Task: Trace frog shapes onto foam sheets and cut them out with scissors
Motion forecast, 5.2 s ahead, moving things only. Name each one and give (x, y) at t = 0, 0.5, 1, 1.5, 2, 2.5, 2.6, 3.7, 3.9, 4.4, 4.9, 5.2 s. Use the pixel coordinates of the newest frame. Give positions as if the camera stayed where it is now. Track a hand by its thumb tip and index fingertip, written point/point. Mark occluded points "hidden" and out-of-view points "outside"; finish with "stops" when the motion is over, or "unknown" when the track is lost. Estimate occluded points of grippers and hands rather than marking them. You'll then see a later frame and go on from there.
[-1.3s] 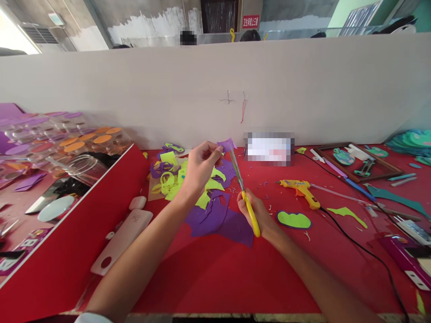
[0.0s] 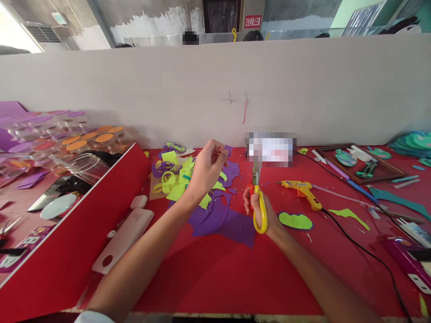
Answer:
small purple foam piece: (228, 151) (235, 154) (237, 157) (238, 156) (236, 155) (233, 155) (233, 155) (228, 150) (233, 151) (238, 157) (237, 156) (234, 156)
left hand: (226, 152)/(224, 156) (235, 156)/(233, 161) (237, 159)/(235, 163) (237, 159)/(234, 167) (233, 157)/(232, 167) (231, 153)/(229, 163) (231, 153)/(228, 163) (230, 153)/(227, 153) (233, 155)/(230, 160) (239, 160)/(234, 169) (235, 158)/(233, 167) (232, 155)/(230, 163)
right hand: (250, 192)/(246, 199) (244, 197)/(244, 206) (243, 197)/(245, 206) (243, 196)/(248, 206) (243, 197)/(247, 208) (241, 199)/(248, 209) (241, 198)/(248, 209) (240, 199)/(243, 204) (241, 199)/(244, 204) (244, 197)/(246, 205) (241, 197)/(246, 206) (240, 199)/(245, 207)

